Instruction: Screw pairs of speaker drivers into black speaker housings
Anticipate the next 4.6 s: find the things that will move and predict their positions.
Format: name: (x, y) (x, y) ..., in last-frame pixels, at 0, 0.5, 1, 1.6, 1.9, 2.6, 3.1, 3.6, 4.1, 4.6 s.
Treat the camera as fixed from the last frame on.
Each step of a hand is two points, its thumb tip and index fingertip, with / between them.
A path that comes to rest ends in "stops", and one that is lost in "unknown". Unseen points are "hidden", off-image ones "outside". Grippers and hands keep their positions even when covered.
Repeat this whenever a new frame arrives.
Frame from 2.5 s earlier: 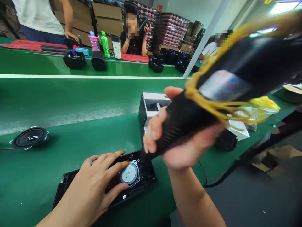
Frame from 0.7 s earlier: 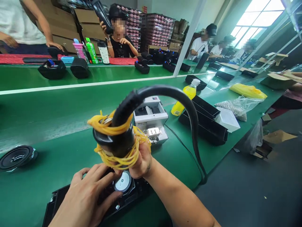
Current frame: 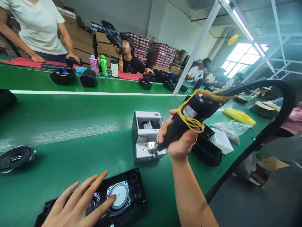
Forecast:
black electric screwdriver with yellow cord: (186, 120) (198, 132) (117, 145) (101, 149) (99, 149) (90, 161) (191, 126) (184, 122) (181, 141) (107, 137)
right hand: (198, 124)/(171, 113) (227, 145)/(178, 114) (134, 148)/(104, 130) (110, 151)/(92, 139) (109, 150)/(90, 143) (94, 172)/(77, 164) (209, 128)/(174, 112) (198, 128)/(167, 117) unknown

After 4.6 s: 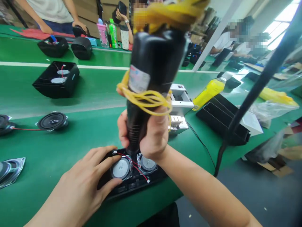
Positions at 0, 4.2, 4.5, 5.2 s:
black electric screwdriver with yellow cord: (149, 85) hidden hidden (65, 106)

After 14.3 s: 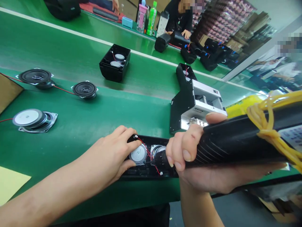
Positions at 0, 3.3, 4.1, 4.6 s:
black electric screwdriver with yellow cord: (245, 139) hidden hidden (267, 72)
left hand: (131, 158)/(140, 147) (137, 148)/(145, 136) (139, 151)/(144, 145) (138, 152)/(145, 146)

